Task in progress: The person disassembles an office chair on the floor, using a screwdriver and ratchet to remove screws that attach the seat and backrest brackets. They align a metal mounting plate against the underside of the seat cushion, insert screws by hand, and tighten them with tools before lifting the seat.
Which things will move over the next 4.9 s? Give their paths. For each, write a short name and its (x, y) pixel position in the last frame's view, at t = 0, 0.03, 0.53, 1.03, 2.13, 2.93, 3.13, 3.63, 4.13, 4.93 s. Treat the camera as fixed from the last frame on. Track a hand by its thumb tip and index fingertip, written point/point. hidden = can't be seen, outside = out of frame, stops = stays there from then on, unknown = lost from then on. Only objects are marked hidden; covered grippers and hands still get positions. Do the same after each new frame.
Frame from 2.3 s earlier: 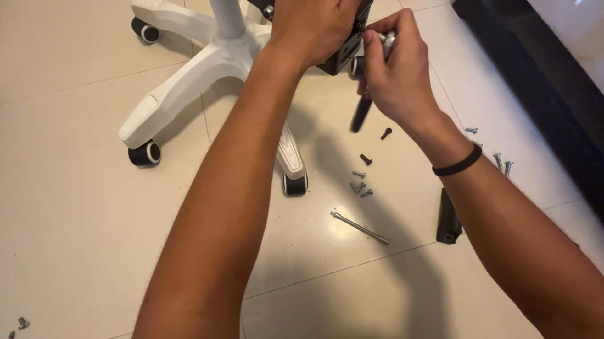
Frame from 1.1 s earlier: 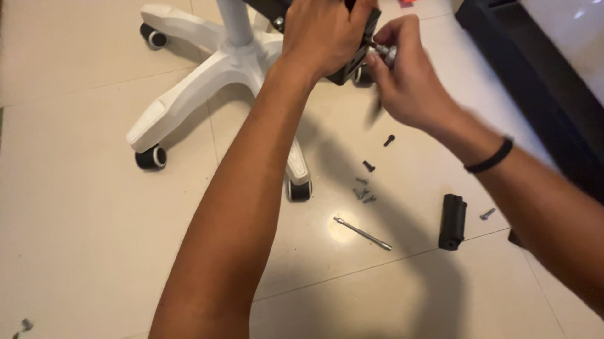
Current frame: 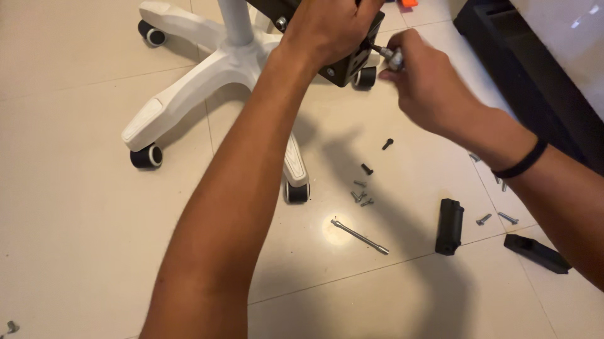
ratchet wrench with black and red handle: (395, 61) (384, 90) (374, 103) (424, 40) (440, 24) (396, 66) (376, 106) (430, 37) (393, 61) (438, 26)
right hand: (386, 72)/(395, 51) (388, 65)/(392, 55) (393, 54)/(388, 59) (385, 69)/(392, 56) (387, 73)/(397, 56) (384, 69)/(387, 59) (388, 65)/(385, 65) (387, 77)/(396, 53) (387, 68)/(388, 49) (387, 68)/(386, 51)

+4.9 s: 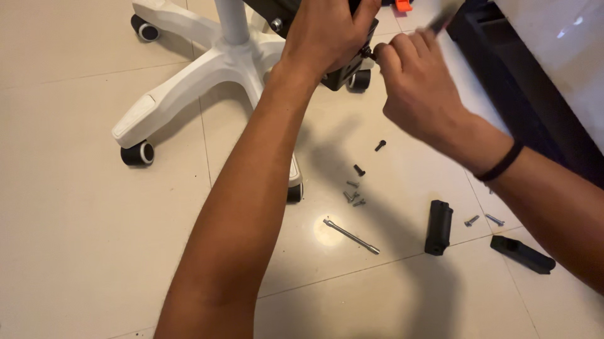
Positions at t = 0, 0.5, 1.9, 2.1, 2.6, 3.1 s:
ratchet wrench with black and red handle: (430, 32) (381, 94) (383, 96) (390, 71) (389, 73) (380, 101)
left hand: outside outside outside/(368, 4) outside/(369, 3) outside/(371, 3) outside/(370, 18)
right hand: (380, 71)/(380, 54) (367, 64)/(366, 65) (365, 47)/(361, 71) (363, 59)/(369, 66) (365, 60)/(375, 62) (368, 45)/(360, 69)

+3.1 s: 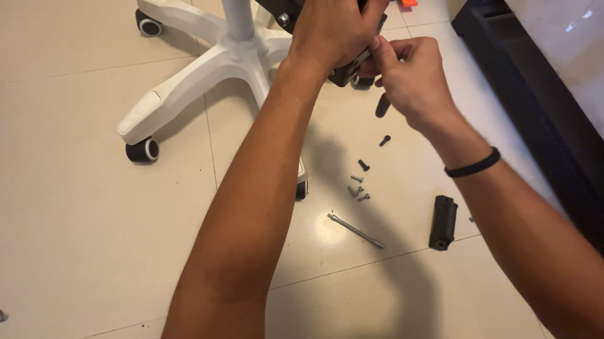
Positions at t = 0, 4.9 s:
ratchet wrench with black and red handle: (385, 96) (414, 212)
long black metal mounting plate: (380, 24) (356, 80)
right hand: (374, 39)/(365, 64) (359, 174)/(363, 171)

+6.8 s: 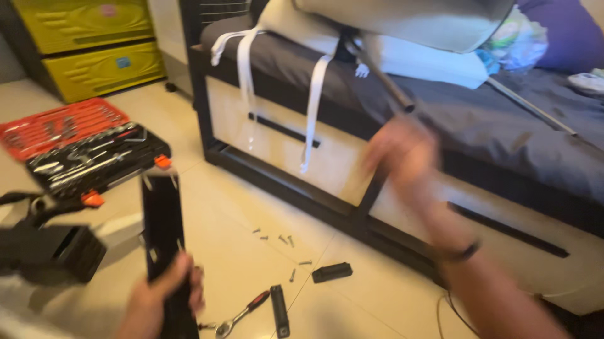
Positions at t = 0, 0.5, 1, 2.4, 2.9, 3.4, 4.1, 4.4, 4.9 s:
long black metal mounting plate: (168, 250) outside (488, 130) hidden hidden outside stops
white and black chair backrest: (406, 21) (406, 21) (406, 21) (402, 1) outside outside outside outside outside
left hand: (184, 255)/(198, 266) outside/(329, 20) (458, 146)/(442, 172) outside outside outside outside/(294, 18) outside outside
right hand: (395, 136)/(381, 160) (435, 47)/(425, 67) (494, 207)/(501, 223) (554, 115)/(519, 113) (464, 81)/(429, 95) (518, 56)/(483, 76) (536, 43)/(525, 72) (523, 38)/(514, 70) outside

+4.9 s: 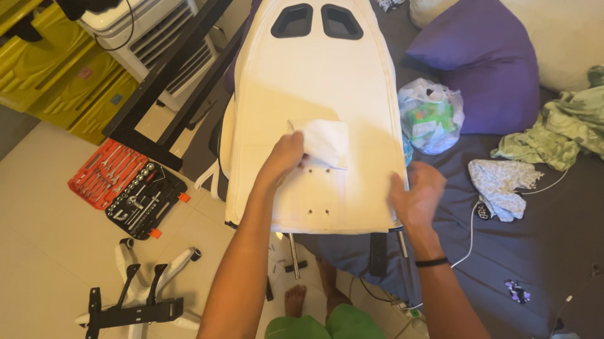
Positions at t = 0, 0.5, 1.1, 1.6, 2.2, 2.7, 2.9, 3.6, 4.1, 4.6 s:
long black metal mounting plate: (377, 253) (377, 253) (377, 253) (377, 253) (377, 253) (378, 247) (376, 247) (428, 294) (322, 237) (317, 231)
small silver screw: hidden hidden (384, 150) (331, 191) (309, 205) (282, 210) (271, 228) (287, 203) (274, 187) (302, 177)
left hand: (301, 134)/(304, 149) (301, 83)/(317, 89) (302, 95)/(311, 90) (331, 187)/(331, 177) (301, 209)/(311, 201) (279, 219)/(283, 211) (264, 232)/(268, 224) (278, 208)/(285, 198) (270, 193)/(271, 186) (300, 181)/(299, 175)
right hand: (387, 175)/(408, 166) (358, 137)/(360, 138) (384, 137)/(380, 141) (341, 174)/(326, 165) (437, 224)/(426, 229) (365, 249)/(386, 248) (355, 251)/(386, 242) (405, 321)/(411, 315) (321, 258)/(329, 251) (307, 264)/(316, 258)

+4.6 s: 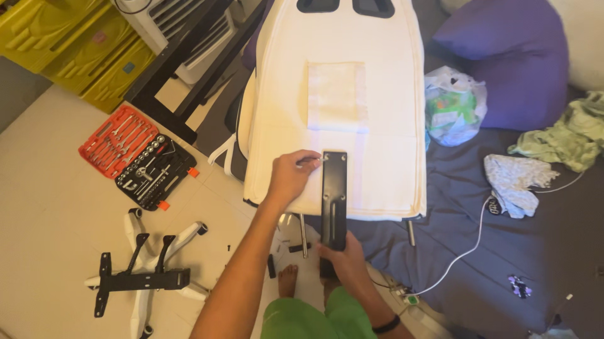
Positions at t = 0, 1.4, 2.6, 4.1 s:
left hand: (317, 162)/(316, 156) (328, 160)/(329, 146) (331, 166)/(331, 149) (332, 163)/(328, 141)
right hand: (318, 245)/(327, 240) (315, 249)/(325, 243) (335, 189)/(344, 160) (333, 188)/(345, 157)

